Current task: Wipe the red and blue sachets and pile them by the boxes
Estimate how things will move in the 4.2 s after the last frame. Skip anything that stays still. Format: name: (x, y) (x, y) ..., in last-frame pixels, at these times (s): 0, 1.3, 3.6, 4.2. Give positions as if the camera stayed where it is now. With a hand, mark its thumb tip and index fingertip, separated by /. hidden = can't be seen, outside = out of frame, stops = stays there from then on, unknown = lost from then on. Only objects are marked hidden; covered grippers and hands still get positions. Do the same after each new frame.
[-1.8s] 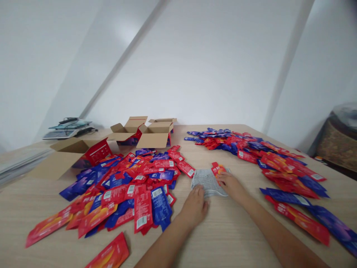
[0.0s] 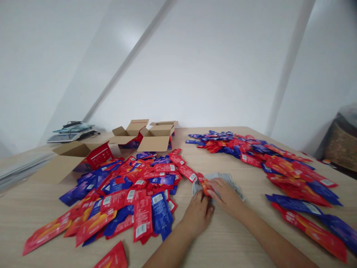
red sachet: (205, 185) (213, 183) hidden hidden
red sachet: (250, 160) (250, 160) (250, 160) (236, 159)
right hand: (210, 192)/(204, 186) (216, 195)/(211, 183) (233, 158)/(236, 151) (236, 161)/(229, 154)

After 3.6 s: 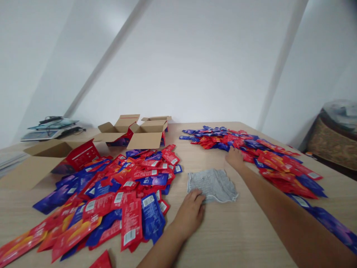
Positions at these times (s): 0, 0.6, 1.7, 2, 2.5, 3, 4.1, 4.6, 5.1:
red sachet: (244, 156) (230, 156) (209, 172) (203, 185) (213, 179) (198, 184) (202, 181) (202, 167) (176, 154)
left hand: (202, 208)/(207, 198) (203, 207)/(207, 195) (205, 207)/(201, 192) (207, 207)/(205, 191) (207, 209)/(206, 196) (209, 212)/(215, 205) (206, 211)/(216, 206) stops
right hand: (227, 154)/(230, 147) (230, 158)/(223, 151) (213, 180)/(206, 171) (207, 184)/(201, 178) (218, 180)/(212, 171) (203, 190)/(195, 186) (206, 193)/(197, 187) (200, 177)/(198, 168) (188, 155)/(186, 151)

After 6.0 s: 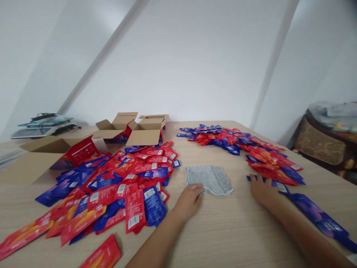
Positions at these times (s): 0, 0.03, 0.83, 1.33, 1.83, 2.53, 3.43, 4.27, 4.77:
red sachet: (268, 194) (266, 192) (243, 178) (236, 176) (211, 168) (212, 172) (211, 170) (200, 169) (206, 157)
blue sachet: (273, 185) (273, 185) (253, 168) (250, 174) stops
left hand: (199, 196)/(207, 191) (199, 196)/(207, 191) (199, 196)/(207, 191) (198, 192)/(200, 182) (202, 195)/(198, 182) (201, 196)/(197, 183) (201, 196)/(198, 184) (204, 198)/(209, 193) (199, 199)/(208, 192)
right hand: (254, 183)/(250, 175) (253, 182)/(248, 174) (237, 172)/(243, 170) (232, 168)/(234, 165) (215, 160)/(214, 154) (214, 170)/(211, 161) (216, 171)/(212, 161) (200, 177)/(194, 172) (211, 160)/(205, 151)

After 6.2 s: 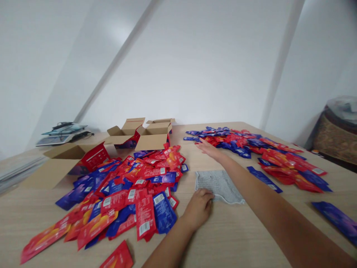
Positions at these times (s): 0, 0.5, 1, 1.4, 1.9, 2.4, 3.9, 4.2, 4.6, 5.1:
blue sachet: (264, 179) (258, 175) (232, 180) (210, 183) (219, 174) (207, 181) (210, 157) (181, 155) stops
left hand: (209, 203)/(218, 199) (209, 203)/(218, 199) (210, 201)/(212, 189) (214, 203)/(206, 187) (214, 203)/(206, 188) (213, 201)/(211, 192) (212, 203)/(219, 202) (212, 202)/(219, 201) stops
right hand: (201, 147)/(199, 143) (252, 177)/(252, 173) unknown

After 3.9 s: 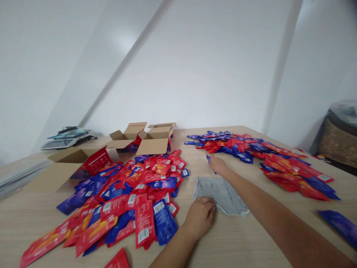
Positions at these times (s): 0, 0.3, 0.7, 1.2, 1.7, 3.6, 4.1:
blue sachet: (211, 162) (181, 160) (181, 160) (181, 160) hidden hidden hidden
blue sachet: (341, 226) (341, 226) (341, 226) (341, 226) hidden (337, 212) (252, 167)
right hand: (208, 162)/(208, 159) (209, 150)/(207, 147) (252, 162)/(255, 155) (256, 166)/(257, 161) unknown

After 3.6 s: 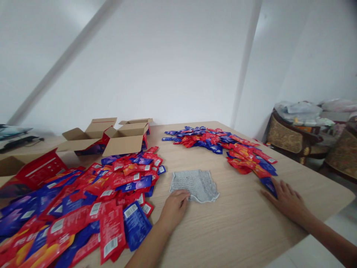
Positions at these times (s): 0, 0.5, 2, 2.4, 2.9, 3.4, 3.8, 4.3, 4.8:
blue sachet: (273, 188) (219, 159) (193, 180) (189, 176) (182, 187) (188, 185) (186, 183) (194, 166) (184, 187)
left hand: (187, 197)/(193, 196) (186, 198)/(193, 196) (185, 199)/(179, 188) (185, 199)/(179, 187) (185, 200)/(179, 187) (185, 200)/(178, 187) (184, 200)/(179, 187) (183, 201)/(185, 190) (185, 201)/(184, 188)
right hand: (264, 192)/(271, 178) (215, 160)/(223, 152) (196, 179)/(191, 171) (192, 176)/(190, 164) (185, 189)/(180, 181) (199, 183)/(186, 180) (195, 180)/(187, 180) (203, 166)/(200, 168) (189, 186)/(184, 179)

